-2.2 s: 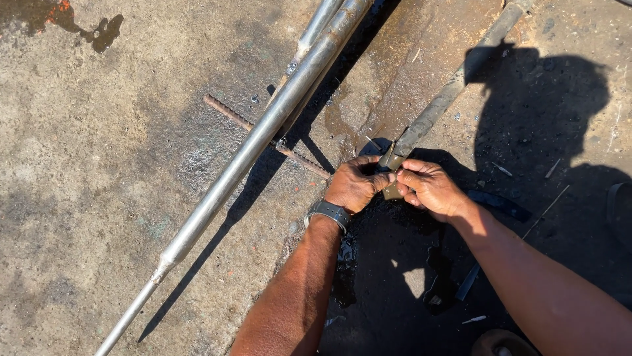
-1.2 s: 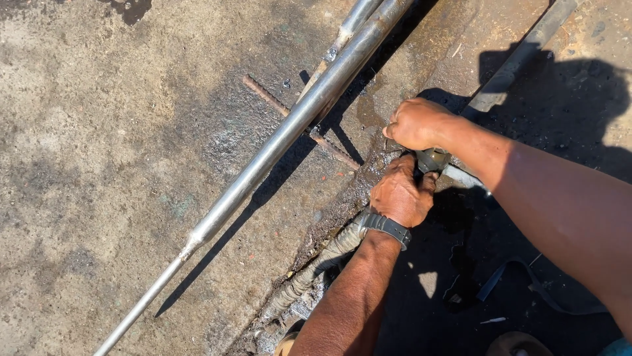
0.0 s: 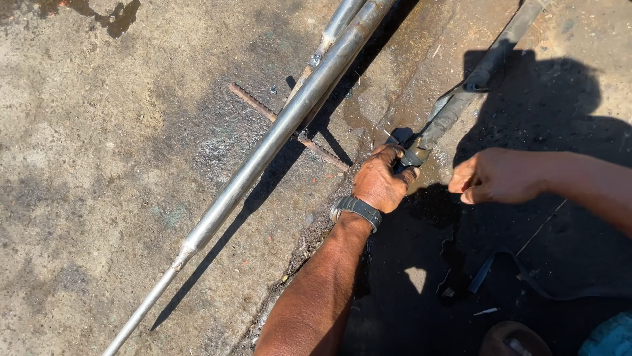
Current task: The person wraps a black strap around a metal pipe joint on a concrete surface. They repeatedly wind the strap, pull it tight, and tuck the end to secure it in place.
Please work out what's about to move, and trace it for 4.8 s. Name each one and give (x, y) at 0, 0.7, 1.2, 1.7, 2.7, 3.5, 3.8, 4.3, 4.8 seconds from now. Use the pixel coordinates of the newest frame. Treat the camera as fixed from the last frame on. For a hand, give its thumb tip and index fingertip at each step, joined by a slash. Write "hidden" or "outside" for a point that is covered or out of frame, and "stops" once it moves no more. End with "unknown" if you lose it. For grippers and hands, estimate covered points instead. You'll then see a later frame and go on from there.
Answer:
black rubber strap: (413, 154) (419, 184) (421, 185) (427, 174) (407, 163) (418, 165) (418, 161) (407, 155) (407, 161)
left hand: (415, 173)/(404, 159) (412, 177)/(401, 166) (416, 180)/(396, 166) (416, 187)/(403, 163) (414, 176)/(403, 157) (414, 174)/(399, 165) (417, 178)/(403, 161) (414, 174)/(397, 160) (413, 174)/(400, 162)
right hand: (458, 188)/(454, 186) (427, 199)/(428, 208) (404, 147)/(403, 150) (392, 157)/(401, 153) (410, 177)/(403, 185) (379, 135)/(386, 145) (388, 141)/(400, 144) (466, 108)/(439, 103) (403, 186)/(407, 174)

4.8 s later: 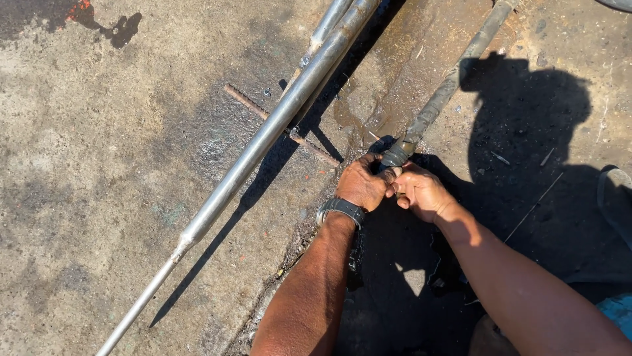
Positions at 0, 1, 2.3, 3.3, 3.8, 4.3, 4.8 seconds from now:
black rubber strap: (393, 160) (403, 170) (391, 159) (394, 167) (410, 174) (388, 167) (392, 171)
left hand: (398, 171)/(387, 161) (399, 172)/(386, 163) (394, 177)/(385, 162) (394, 188)/(378, 176) (407, 192)/(388, 173) (394, 185)/(380, 172) (393, 188)/(380, 176)
right hand: (392, 184)/(395, 173) (436, 183)/(449, 204) (429, 166)/(430, 148) (405, 187)/(415, 200) (375, 167)/(383, 164) (428, 160)/(436, 162) (404, 190)/(408, 205)

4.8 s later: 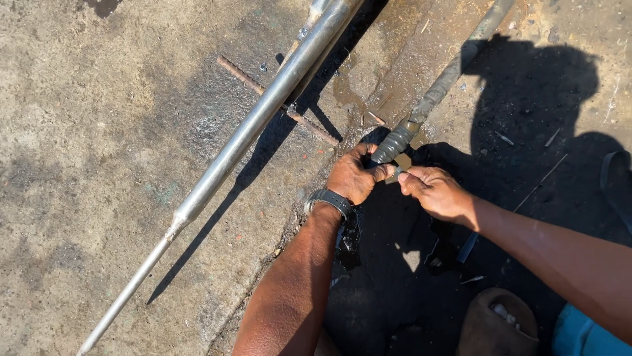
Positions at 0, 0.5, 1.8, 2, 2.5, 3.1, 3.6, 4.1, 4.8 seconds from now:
black rubber strap: (390, 150) (387, 160) (378, 145) (384, 155) (374, 162) (384, 160) (382, 145) (385, 157) (386, 159)
left hand: (390, 167)/(377, 156) (394, 174)/(375, 160) (383, 170)/(371, 155) (385, 174)/(372, 158) (384, 178)/(365, 163) (388, 177)/(371, 160) (384, 170)/(366, 160) (386, 173)/(367, 166) (392, 169)/(368, 174)
right hand: (402, 170)/(404, 186) (393, 147)/(401, 154) (373, 174)/(372, 178) (398, 188)/(403, 196) (382, 156)/(387, 159) (373, 139)/(362, 125) (373, 172)/(372, 172) (411, 198)/(410, 208) (442, 246)/(434, 243)

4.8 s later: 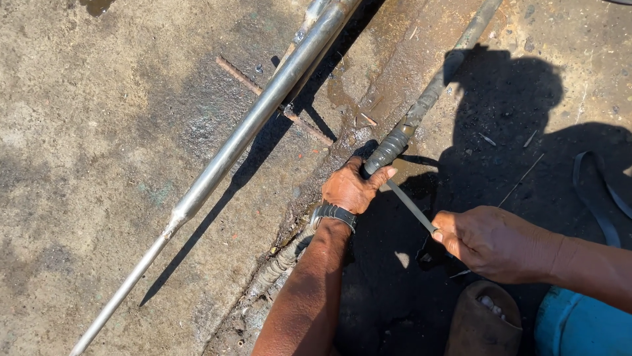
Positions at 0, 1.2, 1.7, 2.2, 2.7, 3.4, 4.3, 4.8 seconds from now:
black rubber strap: (385, 158) (369, 169) (378, 161) (379, 138) (379, 145) (382, 140) (381, 140) (387, 148)
left hand: (392, 168)/(367, 173) (386, 174)/(358, 167) (390, 167)/(362, 164) (383, 155)/(368, 160) (381, 164)/(366, 162) (373, 160)/(361, 149) (371, 164)/(360, 157) (375, 162)/(364, 167)
right hand: (441, 243)/(433, 240) (369, 157)/(375, 167) (346, 150)/(359, 153) (377, 175)/(372, 164) (389, 159)/(386, 169) (391, 174)/(394, 166) (381, 163)/(386, 167) (387, 168)/(387, 172)

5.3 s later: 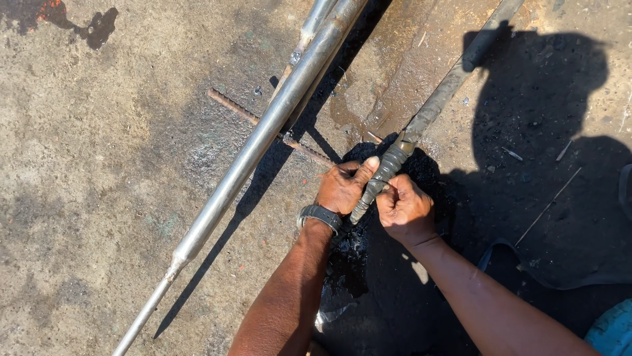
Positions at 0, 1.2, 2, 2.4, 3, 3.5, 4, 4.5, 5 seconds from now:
left hand: (374, 161)/(366, 184) (379, 166)/(363, 186) (375, 166)/(362, 188) (374, 175)/(365, 185) (376, 169)/(365, 184) (384, 162)/(370, 179) (379, 160)/(366, 179) (378, 170)/(372, 181) (379, 163)/(367, 179)

